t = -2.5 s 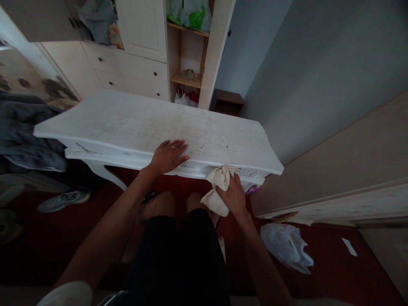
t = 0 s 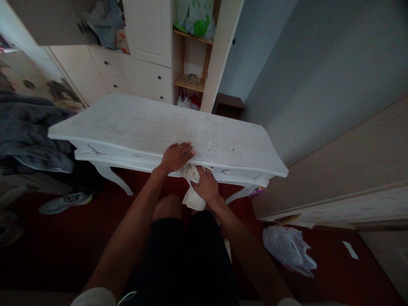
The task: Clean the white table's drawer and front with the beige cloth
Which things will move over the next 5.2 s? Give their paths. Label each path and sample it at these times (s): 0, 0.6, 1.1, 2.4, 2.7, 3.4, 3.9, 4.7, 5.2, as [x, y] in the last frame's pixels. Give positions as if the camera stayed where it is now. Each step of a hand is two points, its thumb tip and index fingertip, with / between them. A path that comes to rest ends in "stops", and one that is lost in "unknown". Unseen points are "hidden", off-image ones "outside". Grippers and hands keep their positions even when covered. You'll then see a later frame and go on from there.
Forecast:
beige cloth: [191, 184] [187, 189] [184, 189] hidden [226, 209] [227, 195] [222, 193] [222, 192] [240, 206]
right hand: [194, 181]/[196, 167] [185, 191]/[186, 172] [184, 186]/[184, 171] unknown

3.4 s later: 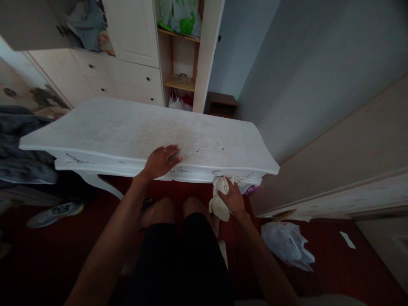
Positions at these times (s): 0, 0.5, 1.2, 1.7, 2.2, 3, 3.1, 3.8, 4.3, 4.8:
beige cloth: [220, 196] [213, 195] [213, 194] [231, 207] [227, 178] [221, 130] [220, 131] [221, 116] [236, 109] [217, 102]
left hand: [180, 157]/[180, 151] [180, 157]/[180, 151] [180, 158]/[180, 151] [180, 158]/[179, 151] [179, 154]/[180, 151] [198, 127]/[195, 121] [186, 124]/[184, 116] [199, 134]/[198, 116] [233, 109]/[227, 116] [244, 45]/[238, 51]
right hand: [219, 191]/[225, 177] [213, 184]/[215, 177] [216, 185]/[226, 174] [233, 208]/[234, 192] unknown

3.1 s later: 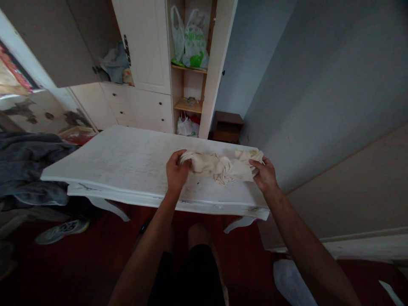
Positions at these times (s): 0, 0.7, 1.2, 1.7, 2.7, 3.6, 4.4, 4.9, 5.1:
beige cloth: [222, 166] [224, 151] [238, 146] [216, 146] [226, 151] [236, 125] [245, 128] [247, 129] [232, 149]
left hand: [189, 160]/[187, 151] [201, 168]/[202, 148] [235, 147]/[230, 150] [240, 105]/[236, 104] [200, 113]/[197, 107] [196, 65]/[194, 61] [197, 75]/[197, 73] [190, 65]/[190, 65] [193, 92]/[194, 91]
right hand: [249, 160]/[256, 155] [251, 123]/[254, 112] [275, 99]/[283, 87] [231, 154]/[226, 168] [296, 121]/[283, 127] [318, 98]/[329, 89] [341, 98]/[356, 88] [352, 74]/[363, 84] [293, 106]/[301, 110]

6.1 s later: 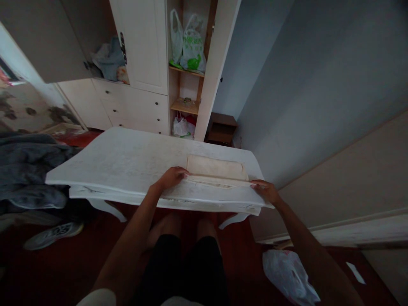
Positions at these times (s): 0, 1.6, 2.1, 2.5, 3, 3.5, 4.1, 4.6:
beige cloth: [217, 172] [213, 172] [213, 169] [215, 170] [225, 177] [215, 198] [223, 180] [225, 178]
left hand: [185, 175]/[188, 177] [195, 159]/[191, 156] [195, 156]/[192, 155] [195, 153]/[192, 154] [183, 152]/[179, 152] [217, 181]/[218, 177] [230, 165]/[231, 156] [229, 160]/[221, 157]
right hand: [252, 185]/[250, 184] [242, 161]/[242, 160] [237, 167]/[239, 166] [244, 162]/[243, 162] [283, 178]/[274, 172] [238, 185]/[232, 179] [227, 162]/[230, 144] unknown

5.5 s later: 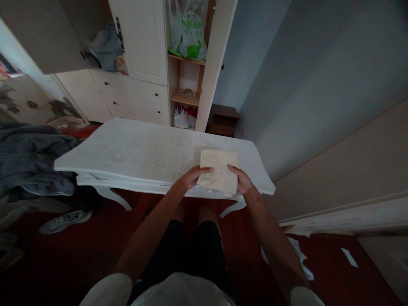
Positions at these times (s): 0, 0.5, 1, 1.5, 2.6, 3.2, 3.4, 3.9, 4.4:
beige cloth: [218, 171] [220, 169] [222, 165] [223, 167] [213, 162] [219, 163] stops
left hand: [213, 169]/[213, 169] [211, 167]/[212, 161] [207, 165]/[212, 158] [221, 168]/[224, 160] [205, 169]/[201, 156] [184, 172]/[189, 170] stops
right hand: [227, 168]/[221, 167] [228, 169]/[229, 164] [232, 164]/[233, 161] [239, 168]/[230, 161] [216, 164]/[223, 155] [246, 195]/[243, 206] [228, 208]/[231, 201] [218, 189]/[221, 192] [218, 193]/[223, 197]

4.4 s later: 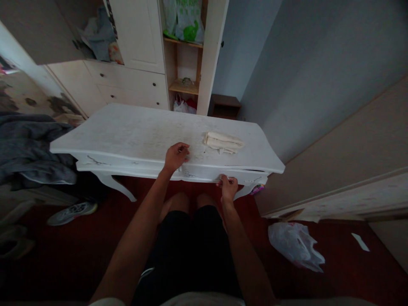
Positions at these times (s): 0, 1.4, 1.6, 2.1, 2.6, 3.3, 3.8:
beige cloth: [224, 143] [224, 143] [224, 143] [224, 143] [224, 143] [215, 141] [218, 135]
white table drawer: [222, 176] [231, 198] [229, 200] stops
right hand: [223, 173]/[229, 178] [231, 228]/[234, 232] [230, 231]/[232, 235] [236, 241]/[234, 244] [254, 171]/[251, 169] [223, 148]/[222, 132] [224, 143]/[223, 138]

